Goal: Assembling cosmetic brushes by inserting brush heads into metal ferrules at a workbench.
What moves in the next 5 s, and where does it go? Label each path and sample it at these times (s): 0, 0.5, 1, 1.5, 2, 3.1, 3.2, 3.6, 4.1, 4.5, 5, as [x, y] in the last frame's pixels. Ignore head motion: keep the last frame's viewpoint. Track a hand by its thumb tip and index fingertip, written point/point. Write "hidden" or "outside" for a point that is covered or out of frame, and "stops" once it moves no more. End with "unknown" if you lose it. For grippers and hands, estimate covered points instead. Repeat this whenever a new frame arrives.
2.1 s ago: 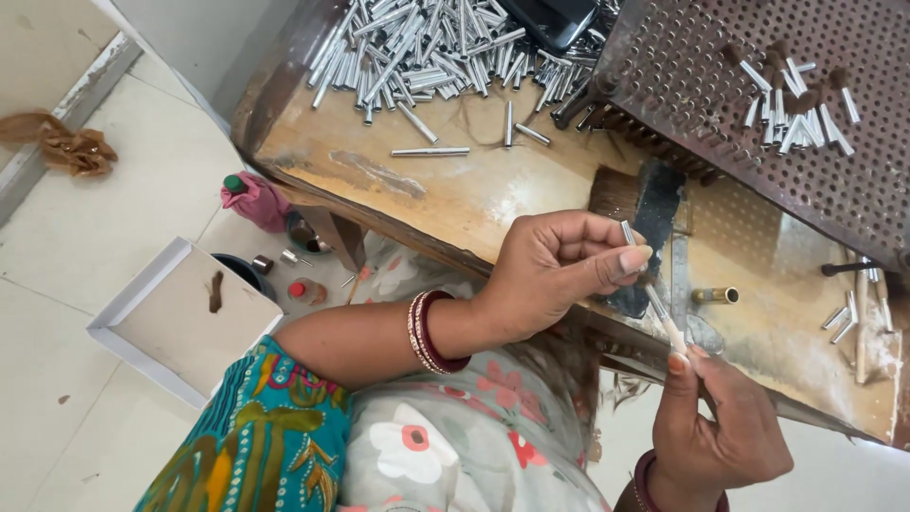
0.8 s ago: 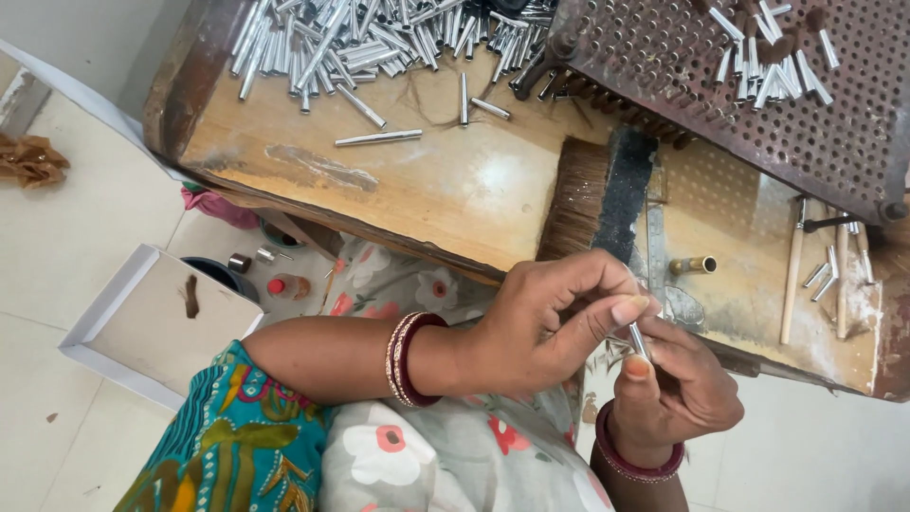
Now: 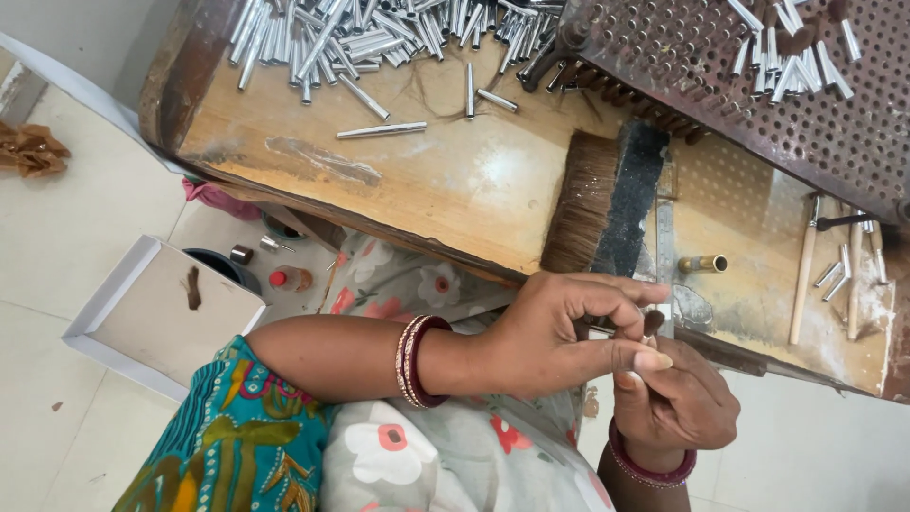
silver ferrule with brown bristles: [648, 336] [672, 346] [655, 357] [753, 221] hidden hidden hidden hidden hidden hidden hidden
tuft of brown bristles: hidden hidden hidden hidden hidden hidden hidden [596, 261] [643, 312] [736, 298] hidden
left hand: [647, 361]/[625, 356] [649, 365]/[635, 335] [590, 388]/[576, 364] [615, 321]/[609, 298] [566, 283]/[597, 193] [547, 256]/[561, 213] [555, 268]/[564, 237] [559, 265]/[557, 256] [631, 308]/[615, 299] [641, 266]/[623, 260] [706, 284]/[756, 219]
right hand: [619, 366]/[639, 354] [663, 373]/[691, 360] [662, 364]/[664, 362] [772, 236]/[774, 229] [642, 273]/[657, 259] [581, 252]/[593, 265] [583, 259]/[598, 260] [620, 262]/[631, 267] [641, 312]/[661, 309] [756, 331]/[757, 315] [733, 272]/[725, 287]

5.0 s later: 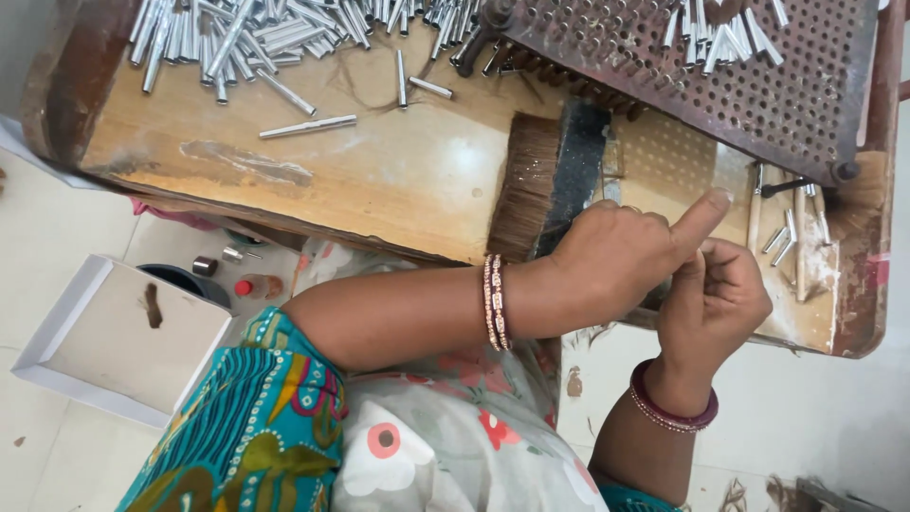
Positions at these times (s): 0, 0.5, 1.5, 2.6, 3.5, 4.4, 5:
tuft of brown bristles: hidden hidden hidden [707, 260] [629, 264] [680, 291] [676, 288]
left hand: [670, 254]/[716, 184] [662, 280]/[715, 190] [517, 162]/[500, 150] [607, 250]/[603, 209] [611, 259]/[605, 259] [420, 74]/[422, 58] [410, 75]/[426, 38]
right hand: [696, 241]/[690, 256] [640, 277]/[693, 228] [635, 237]/[664, 242] [750, 273]/[727, 273] [747, 319]/[739, 305] [697, 303]/[704, 292] [683, 295]/[693, 284]

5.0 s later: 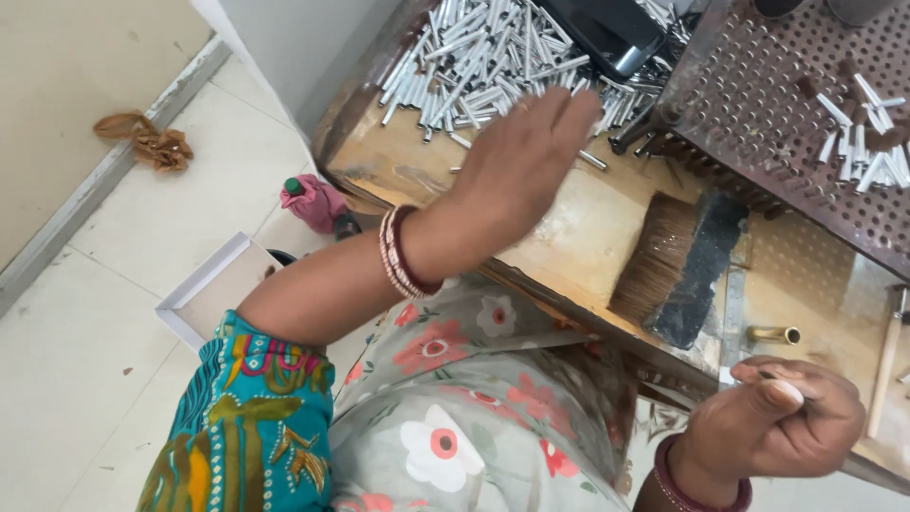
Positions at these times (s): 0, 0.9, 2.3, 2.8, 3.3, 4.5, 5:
thin wooden-handled brush: [886, 364] [886, 364] [886, 364] [886, 364] [886, 364] [698, 355] [826, 343]
tuft of brown bristles: [771, 377] hidden [724, 392] hidden hidden hidden [665, 282]
silver ferrule: hidden [700, 370] [694, 378] [696, 386] [715, 345] [662, 264] [670, 294]
left hand: [561, 143]/[583, 118] [669, 364]/[690, 349] [671, 377]/[681, 359] [674, 391]/[681, 370] [640, 271]/[663, 247] [655, 280]/[652, 279] [667, 310]/[670, 307]
right hand: [781, 383]/[787, 379] [764, 408]/[740, 386] [728, 449]/[801, 391] [688, 462]/[746, 368] [749, 384]/[744, 364] [707, 374]/[723, 382] [820, 370]/[834, 370]

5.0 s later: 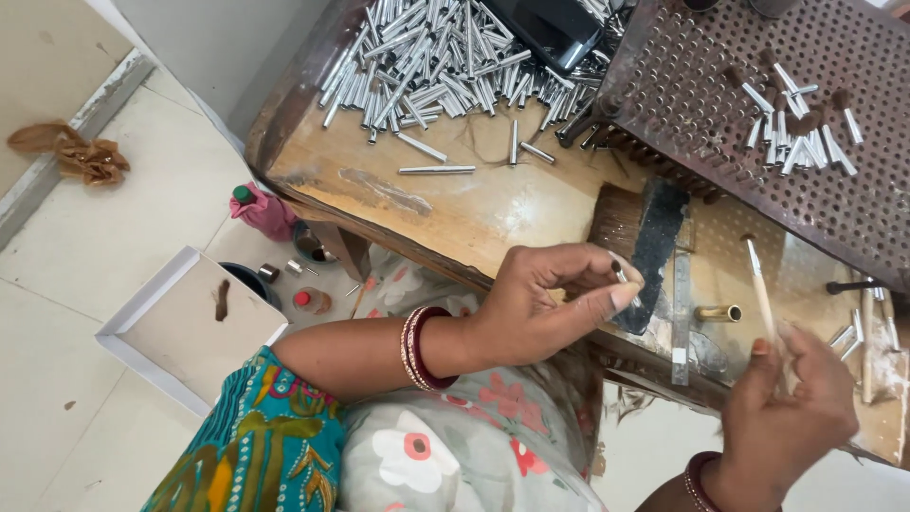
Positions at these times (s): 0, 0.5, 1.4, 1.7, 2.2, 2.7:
thin wooden-handled brush: [765, 310] [792, 310] stops
tuft of brown bristles: [616, 266] [631, 289] [658, 327] [660, 338] [697, 368] [674, 371]
silver ferrule: [621, 277] [650, 361] [648, 349] [653, 353] [697, 391] [674, 392]
left hand: [619, 293]/[623, 289] [646, 346]/[645, 334] [650, 356]/[636, 350] [660, 372]/[628, 364] [626, 435]/[602, 396] [610, 417]/[596, 396]
right hand: [761, 336]/[774, 334] [643, 371]/[646, 353] [633, 359]/[647, 364] [586, 398]/[623, 384] [697, 395]/[706, 395] [681, 395]/[684, 396]

